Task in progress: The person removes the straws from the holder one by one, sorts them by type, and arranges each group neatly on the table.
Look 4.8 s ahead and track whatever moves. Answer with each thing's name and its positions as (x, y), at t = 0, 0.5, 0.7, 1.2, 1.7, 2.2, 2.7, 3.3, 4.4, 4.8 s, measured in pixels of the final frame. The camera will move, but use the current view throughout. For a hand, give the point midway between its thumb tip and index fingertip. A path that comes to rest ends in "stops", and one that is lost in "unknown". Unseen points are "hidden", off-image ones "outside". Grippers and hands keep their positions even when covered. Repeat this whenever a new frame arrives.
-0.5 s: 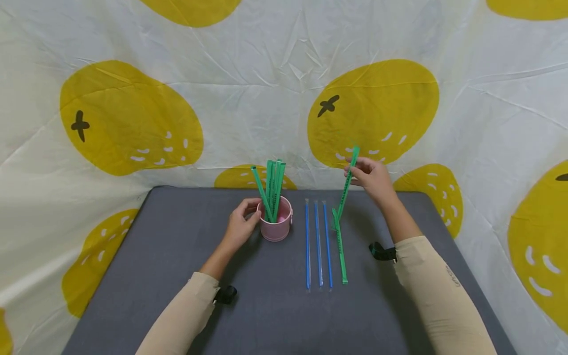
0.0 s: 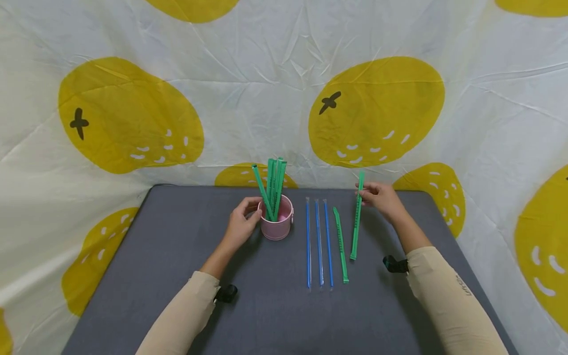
green wrapped straw: (358, 216) (353, 234) (353, 240) stops
green wrapped straw: (280, 189) (280, 189) (280, 189) (280, 189) (280, 189) (280, 189) (280, 189) (280, 189) (285, 187) (296, 174)
right hand: (364, 188) (359, 206) (358, 212) (355, 222) (354, 223) (354, 213) (324, 192) (290, 181) (293, 170) (306, 151)

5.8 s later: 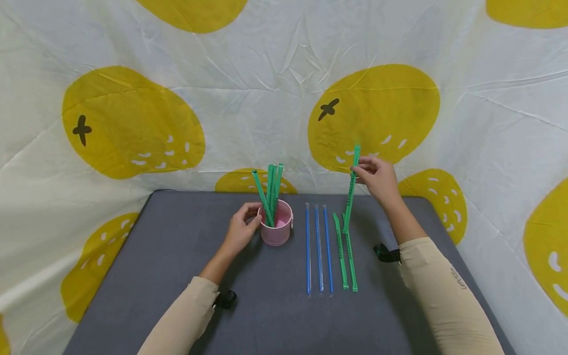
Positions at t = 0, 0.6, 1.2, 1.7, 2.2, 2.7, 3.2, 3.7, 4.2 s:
green wrapped straw: (351, 189) (365, 229) (361, 245) (359, 250) stops
right hand: (360, 164) (370, 202) (365, 220) (362, 226) (361, 227) (362, 227) (361, 214) (325, 194) (293, 179)

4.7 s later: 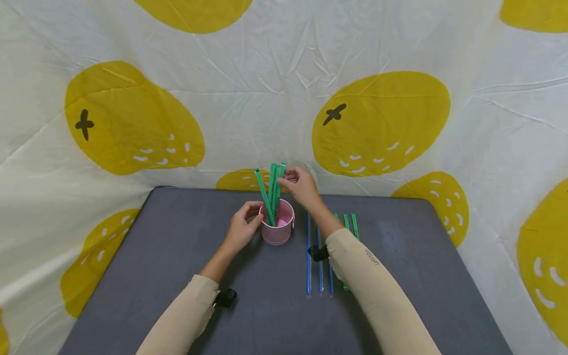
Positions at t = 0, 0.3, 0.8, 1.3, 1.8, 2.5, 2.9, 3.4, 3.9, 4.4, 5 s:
green wrapped straw: (280, 191) (276, 196) (280, 192) (288, 181) (300, 177) (340, 200) (357, 218) (373, 245) (372, 259) (367, 261) (366, 261)
right hand: (286, 176) (285, 180) (292, 171) (302, 155) (317, 145) (354, 167) (369, 185) (381, 210) (376, 228) (372, 231) (371, 234)

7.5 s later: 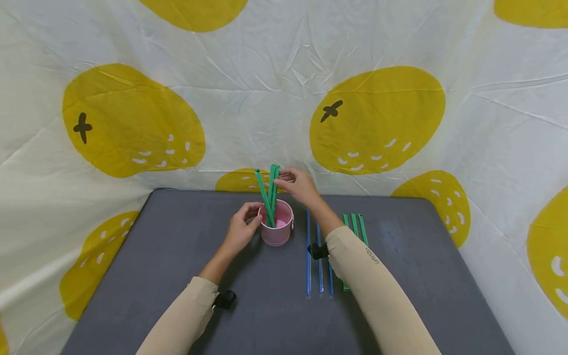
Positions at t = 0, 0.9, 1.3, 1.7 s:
green wrapped straw: (274, 194) (279, 192) (286, 184) (294, 173)
right hand: (281, 178) (284, 174) (293, 159) (302, 144)

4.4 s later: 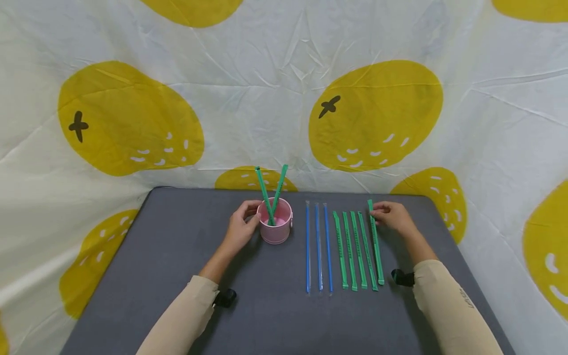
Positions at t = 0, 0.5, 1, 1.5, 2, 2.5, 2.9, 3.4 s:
right hand: (379, 211) (378, 221) (376, 223) (378, 224) (379, 226) (356, 202) (326, 190) (295, 183)

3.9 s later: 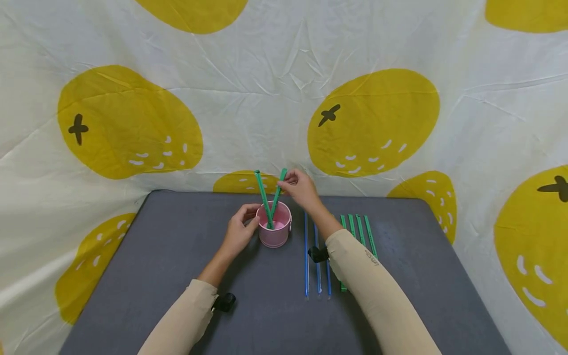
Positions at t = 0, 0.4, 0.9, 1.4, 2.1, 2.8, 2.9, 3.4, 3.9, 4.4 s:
green wrapped straw: (277, 195) (281, 195) (288, 187) (299, 176) (338, 178) (373, 205) (376, 208) (390, 230) (389, 245) (384, 251)
right hand: (287, 182) (290, 177) (298, 163) (314, 148) (355, 150) (381, 174) (383, 177) (392, 199) (392, 215) (385, 223)

